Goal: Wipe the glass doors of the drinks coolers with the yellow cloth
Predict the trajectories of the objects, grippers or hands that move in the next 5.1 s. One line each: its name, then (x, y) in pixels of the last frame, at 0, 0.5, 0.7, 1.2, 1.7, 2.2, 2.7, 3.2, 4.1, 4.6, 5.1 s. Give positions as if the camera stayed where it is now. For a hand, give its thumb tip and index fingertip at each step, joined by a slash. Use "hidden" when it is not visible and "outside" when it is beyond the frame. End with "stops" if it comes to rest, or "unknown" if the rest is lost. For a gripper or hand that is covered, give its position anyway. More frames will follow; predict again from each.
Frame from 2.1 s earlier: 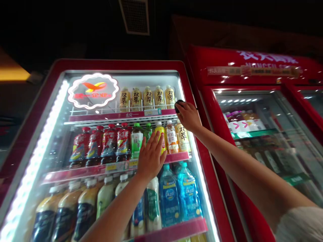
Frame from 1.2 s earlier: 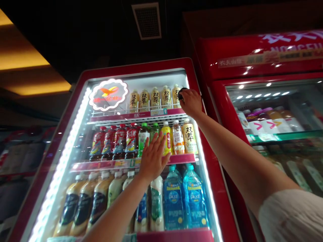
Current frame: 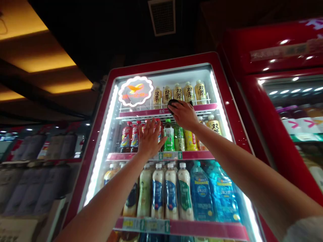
black and yellow cleaning pad: (177, 104) (162, 105) (174, 114) (162, 118) (151, 119) (140, 117) (139, 113) (125, 116) (126, 112) (121, 116) (111, 115)
left hand: (166, 137)/(160, 121) (165, 140)/(157, 123) (157, 143)/(149, 125) (150, 146)/(141, 128) (144, 150)/(135, 134) (137, 151)/(132, 135) (126, 145)/(118, 132) (126, 147)/(118, 133) (109, 154)/(107, 138) unknown
right hand: (176, 114)/(170, 109) (161, 114)/(158, 109) (173, 121)/(168, 117) (162, 125)/(157, 120) (151, 127)/(147, 122) (138, 125)/(135, 119) (137, 120)/(133, 116) (122, 123)/(122, 121) (121, 120)/(120, 113) (117, 124)/(117, 116) (109, 124)/(108, 117)

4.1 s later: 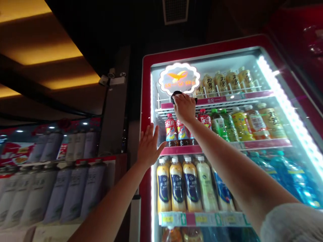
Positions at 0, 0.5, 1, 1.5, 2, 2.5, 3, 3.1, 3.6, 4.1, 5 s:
black and yellow cleaning pad: (179, 97) (173, 101) (160, 101) (146, 104) (146, 114) (157, 118) (170, 111) (169, 106) (190, 99) (211, 100) (244, 95)
right hand: (174, 105)/(169, 99) (170, 110)/(166, 102) (158, 111)/(154, 103) (146, 113)/(142, 106) (146, 121)/(141, 116) (153, 123)/(152, 117) (168, 117)/(163, 111) (170, 114)/(164, 108) (189, 108)/(184, 102) (208, 109)/(202, 103) (243, 104)/(235, 97)

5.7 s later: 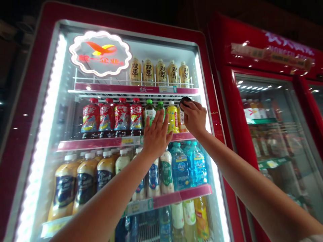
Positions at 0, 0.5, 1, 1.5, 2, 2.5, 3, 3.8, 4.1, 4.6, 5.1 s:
black and yellow cleaning pad: (187, 104) (195, 102) (200, 101) (203, 94) (208, 96) (204, 108) (197, 116) (187, 99) (175, 117) (163, 121) (147, 124)
left hand: (172, 132)/(171, 113) (178, 131)/(178, 112) (180, 130)/(179, 110) (207, 120)/(202, 101) (200, 128)/(199, 109) (196, 135)/(197, 117) (189, 140)/(190, 120) (163, 138)/(162, 119) (160, 138)/(155, 120) (150, 145)/(145, 123) (135, 155)/(128, 132)
right hand: (187, 109)/(180, 103) (196, 108)/(190, 98) (201, 109)/(197, 98) (205, 103)/(196, 94) (208, 107)/(201, 98) (205, 116)/(198, 108) (198, 124)/(191, 115) (184, 110)/(178, 103) (175, 128)/(166, 121) (162, 130)/(155, 124) (146, 134)/(140, 128)

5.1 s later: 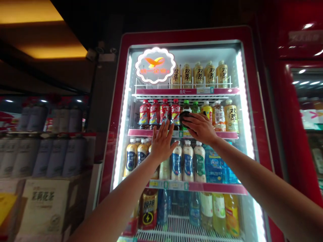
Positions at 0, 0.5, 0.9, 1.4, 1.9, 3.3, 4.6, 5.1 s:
black and yellow cleaning pad: (188, 118) (174, 115) (168, 106) (162, 109) (152, 106) (133, 111) (116, 121) (137, 124)
left hand: (177, 141)/(173, 124) (162, 141)/(158, 124) (152, 137)/(145, 119) (152, 137)/(146, 120) (149, 139)/(141, 121) (123, 149)/(120, 131) (114, 156)/(109, 139) (115, 155)/(112, 137)
right hand: (187, 126)/(182, 121) (174, 124)/(170, 117) (165, 116)/(163, 108) (162, 120)/(158, 112) (150, 115)/(147, 109) (130, 120)/(128, 113) (116, 131)/(111, 127) (131, 135)/(130, 126)

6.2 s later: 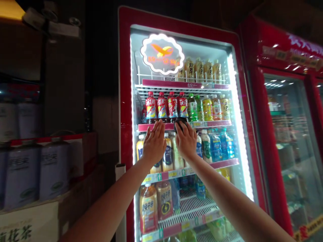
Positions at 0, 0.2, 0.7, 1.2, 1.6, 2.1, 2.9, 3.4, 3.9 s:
black and yellow cleaning pad: (182, 124) (187, 113) (204, 112) (212, 111) (210, 116) (221, 117) (244, 118) (246, 118) (250, 116)
left hand: (164, 139)/(166, 122) (172, 136)/(173, 120) (187, 134)/(189, 118) (197, 133)/(201, 117) (202, 132)/(206, 116) (210, 133)/(214, 118) (219, 136)/(226, 121) (229, 134)/(238, 120) (235, 134)/(242, 120)
right hand: (178, 132)/(176, 118) (185, 125)/(182, 113) (202, 122)/(198, 112) (210, 122)/(207, 113) (210, 125)/(205, 117) (221, 126)/(215, 118) (240, 123)/(238, 116) (244, 124)/(240, 117) (248, 123)/(244, 115)

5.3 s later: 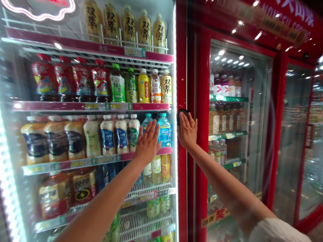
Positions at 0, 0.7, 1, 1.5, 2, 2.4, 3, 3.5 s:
black and yellow cleaning pad: (184, 116) (176, 115) (177, 127) (170, 120) (157, 133) (141, 134) (126, 136) (115, 138)
left hand: (160, 142)/(159, 125) (154, 147)/(153, 130) (151, 149)/(150, 132) (143, 151)/(140, 132) (132, 156)/(127, 136) (126, 158)/(121, 138) (95, 160)/(82, 138) (85, 160)/(66, 139)
right hand: (179, 127)/(178, 115) (170, 127)/(169, 117) (173, 136)/(169, 129) (166, 128)/(161, 121) (154, 142)/(146, 136) (141, 145)/(130, 137) (125, 146)/(114, 137) (112, 146)/(101, 138)

